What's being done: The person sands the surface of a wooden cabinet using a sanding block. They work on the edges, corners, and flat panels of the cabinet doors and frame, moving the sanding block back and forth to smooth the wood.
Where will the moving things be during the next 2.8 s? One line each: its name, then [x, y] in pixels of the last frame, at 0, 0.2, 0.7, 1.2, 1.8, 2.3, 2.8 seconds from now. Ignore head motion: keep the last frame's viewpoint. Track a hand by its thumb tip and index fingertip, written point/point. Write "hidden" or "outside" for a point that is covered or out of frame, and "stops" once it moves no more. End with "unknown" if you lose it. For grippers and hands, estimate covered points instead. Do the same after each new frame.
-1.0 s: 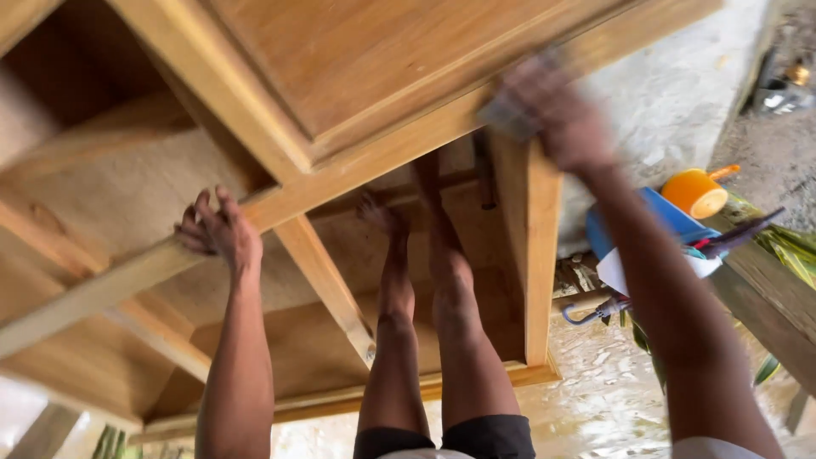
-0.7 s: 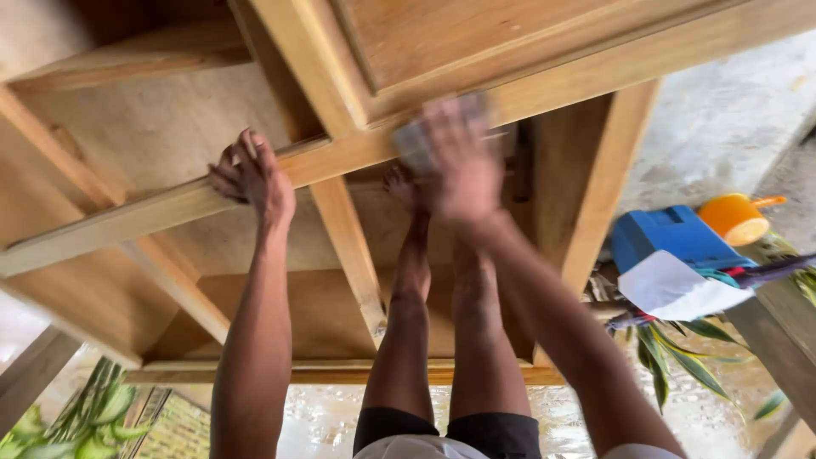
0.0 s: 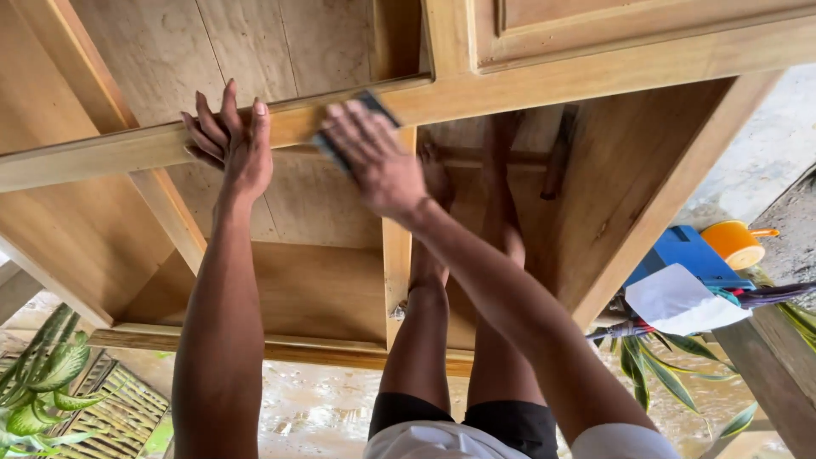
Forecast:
gray sanding block: [356, 130] [517, 98] [366, 129] [382, 149] [508, 117] outside [605, 97]
left hand: [258, 103]/[230, 78] [244, 105]/[230, 80] [252, 110]/[244, 85] [257, 104]/[233, 83] [275, 93]/[250, 80] [261, 103]/[235, 87] [173, 143]/[142, 111]
right hand: [379, 138]/[348, 107] [513, 135]/[483, 70] [396, 150]/[336, 144] [410, 173]/[378, 129] [533, 156]/[531, 89] [787, 74]/outside [549, 120]/[562, 69]

